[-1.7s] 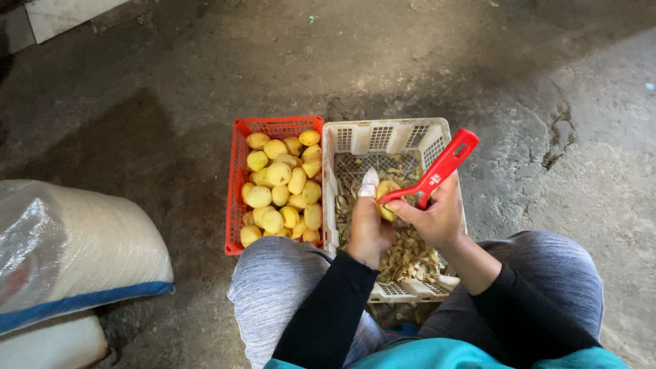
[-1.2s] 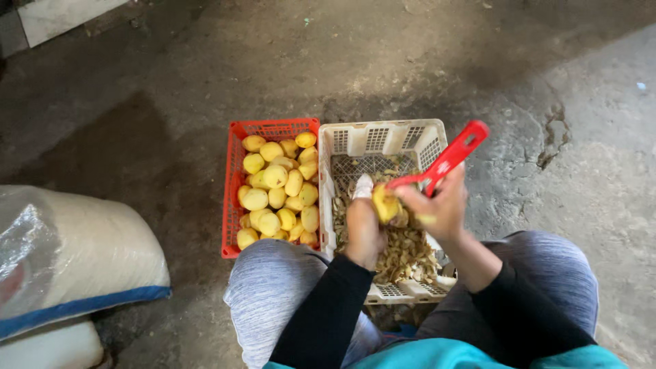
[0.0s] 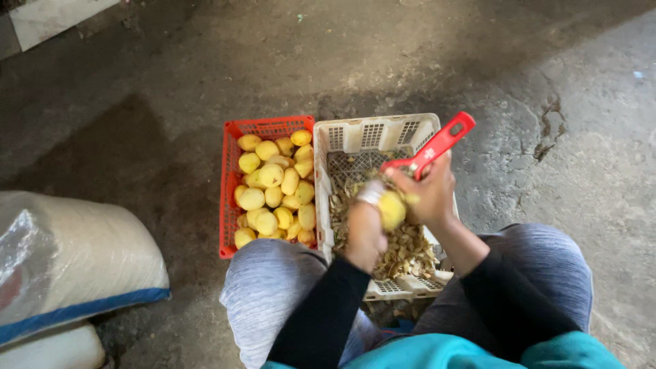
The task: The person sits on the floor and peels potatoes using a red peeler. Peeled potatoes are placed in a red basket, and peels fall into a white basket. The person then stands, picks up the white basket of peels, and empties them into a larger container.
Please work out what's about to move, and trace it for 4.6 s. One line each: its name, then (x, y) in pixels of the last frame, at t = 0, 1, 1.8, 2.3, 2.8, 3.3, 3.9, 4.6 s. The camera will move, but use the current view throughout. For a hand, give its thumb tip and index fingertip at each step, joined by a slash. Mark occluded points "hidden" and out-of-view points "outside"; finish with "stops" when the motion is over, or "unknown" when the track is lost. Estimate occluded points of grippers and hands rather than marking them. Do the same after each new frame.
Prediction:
red peeler: (436, 147) (449, 143) (462, 157) (469, 165) (467, 157) (436, 160) (422, 178) (427, 150)
potato: (390, 210) (312, 187) hidden hidden hidden hidden hidden hidden
potato: hidden (415, 211) (415, 211) (402, 208) (384, 204) (361, 199) (381, 221) (393, 221)
left hand: (378, 180)/(392, 182) (300, 183)/(308, 177) (388, 222)/(382, 200) (414, 226)/(417, 218) (369, 221)/(362, 218) (345, 176)/(357, 178) (364, 204)/(379, 201) (378, 187)/(392, 195)
right hand: (392, 169)/(424, 155) (409, 160)/(437, 151) (440, 183)/(469, 167) (451, 187)/(473, 169) (452, 172)/(465, 170) (421, 182)/(439, 176) (380, 214)/(408, 190) (385, 172)/(412, 159)

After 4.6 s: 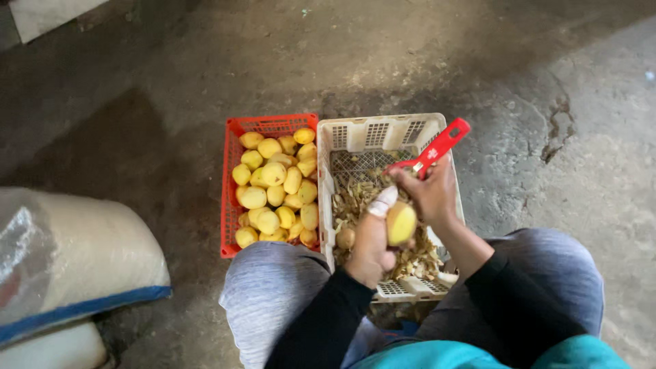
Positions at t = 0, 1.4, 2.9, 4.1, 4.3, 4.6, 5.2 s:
red peeler: (436, 150) (439, 151) (421, 162) (442, 146) (429, 167) (447, 143) (423, 163)
potato: (400, 222) (394, 217) (379, 205) (398, 217) (387, 209) (376, 203) (382, 207)
left hand: (385, 187)/(398, 196) (376, 183)/(396, 197) (362, 177)/(377, 183) (377, 187)/(381, 187) (362, 186)/(371, 183) (356, 178)/(373, 186) (369, 182)/(390, 186)
right hand: (393, 172)/(420, 159) (393, 176)/(426, 164) (386, 189)/(410, 165) (401, 170)/(429, 153) (391, 190)/(412, 163) (403, 163)/(436, 148) (387, 181)/(420, 164)

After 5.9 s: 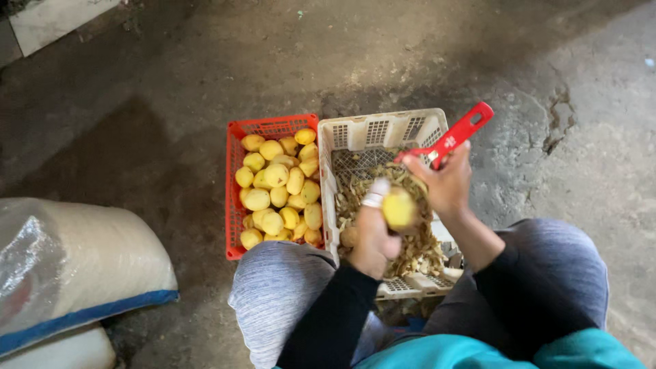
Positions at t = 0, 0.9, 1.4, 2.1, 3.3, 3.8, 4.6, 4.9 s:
red peeler: (451, 139) (446, 143) (454, 143) (451, 144) (420, 160) (421, 158) (417, 165) (429, 152)
potato: (398, 209) (401, 211) (387, 205) (391, 205) (385, 211) stops
left hand: (379, 179)/(392, 188) (371, 178)/(384, 174) (366, 179)/(381, 183) (376, 182)/(383, 181) (366, 181)/(374, 180) (362, 182)/(372, 180) (406, 231)/(396, 202) (408, 229)/(386, 201)
right hand: (402, 163)/(436, 150) (398, 165)/(431, 153) (412, 157)/(443, 143) (405, 164)/(437, 153) (388, 198)/(408, 167) (389, 186)/(416, 161) (385, 194)/(406, 168) (390, 181)/(414, 160)

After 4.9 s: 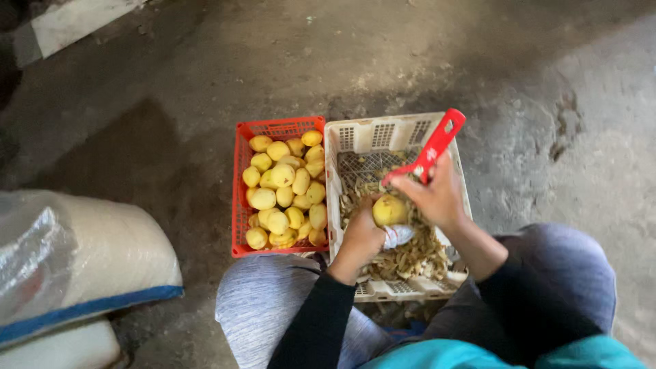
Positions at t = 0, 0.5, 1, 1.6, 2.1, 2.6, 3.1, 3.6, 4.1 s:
red peeler: (433, 152) (430, 161) (440, 145) (441, 145) (435, 151) (459, 144) (453, 152) (438, 168) (439, 149)
potato: (390, 211) (386, 209) (390, 204) (410, 214) (395, 206) (384, 190) (399, 202) (395, 209) (395, 208)
left hand: (413, 229)/(390, 201) (404, 219)/(381, 188) (408, 214)/(378, 181) (404, 229)/(394, 198) (409, 214)/(386, 191) (366, 188)/(368, 169) (407, 227)/(407, 187) (418, 225)/(418, 193) (418, 233)/(404, 196)
right hand: (394, 181)/(418, 161) (391, 184)/(418, 158) (414, 166)/(436, 149) (404, 167)/(433, 150) (405, 176)/(414, 154) (416, 168)/(446, 151) (418, 174)/(433, 156) (396, 203)/(427, 165) (401, 169)/(425, 155)

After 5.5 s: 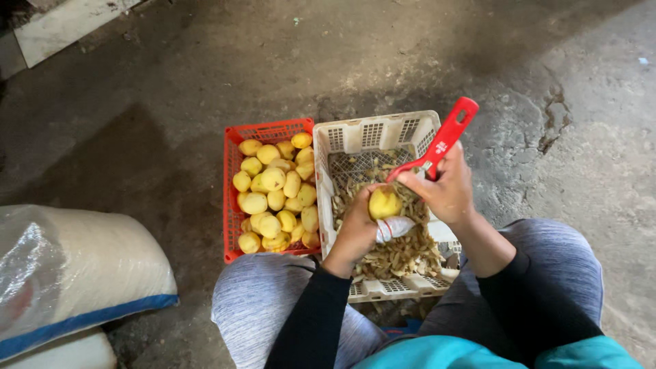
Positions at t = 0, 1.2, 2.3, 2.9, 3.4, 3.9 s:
red peeler: (442, 145) (441, 145) (442, 143) (447, 141) (457, 140) (453, 136)
potato: (384, 204) (388, 202) (376, 190) (387, 199) (386, 203) (377, 200)
left hand: (407, 222)/(387, 188) (412, 225)/(388, 184) (379, 205)/(390, 188) (407, 216)/(385, 182) (403, 217)/(390, 184) (381, 210)/(385, 184)
right hand: (400, 174)/(426, 148) (403, 170)/(427, 149) (418, 154)/(422, 142) (409, 166)/(426, 146) (414, 156)/(440, 142) (416, 154)/(446, 146)

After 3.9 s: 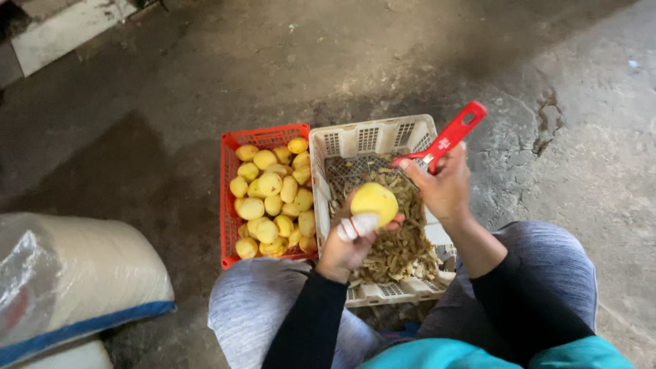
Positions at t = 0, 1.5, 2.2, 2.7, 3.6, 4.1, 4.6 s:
red peeler: (446, 140) (461, 147) (449, 145) (463, 142) (417, 152) (436, 142) (418, 173)
potato: (373, 205) (277, 205) stops
potato: hidden (382, 236) hidden hidden hidden (376, 206) (382, 214)
left hand: (376, 215)/(380, 189) (380, 219)/(382, 222) (416, 244)/(426, 192) (420, 220)/(397, 177) (414, 217)/(382, 202) (359, 184)/(368, 185) (358, 186)/(377, 191)
right hand: (410, 159)/(440, 150) (428, 165)/(452, 160) (419, 171)/(458, 157) (432, 164)/(468, 152) (395, 176)/(425, 159) (408, 163)/(430, 149) (379, 210)/(406, 176)

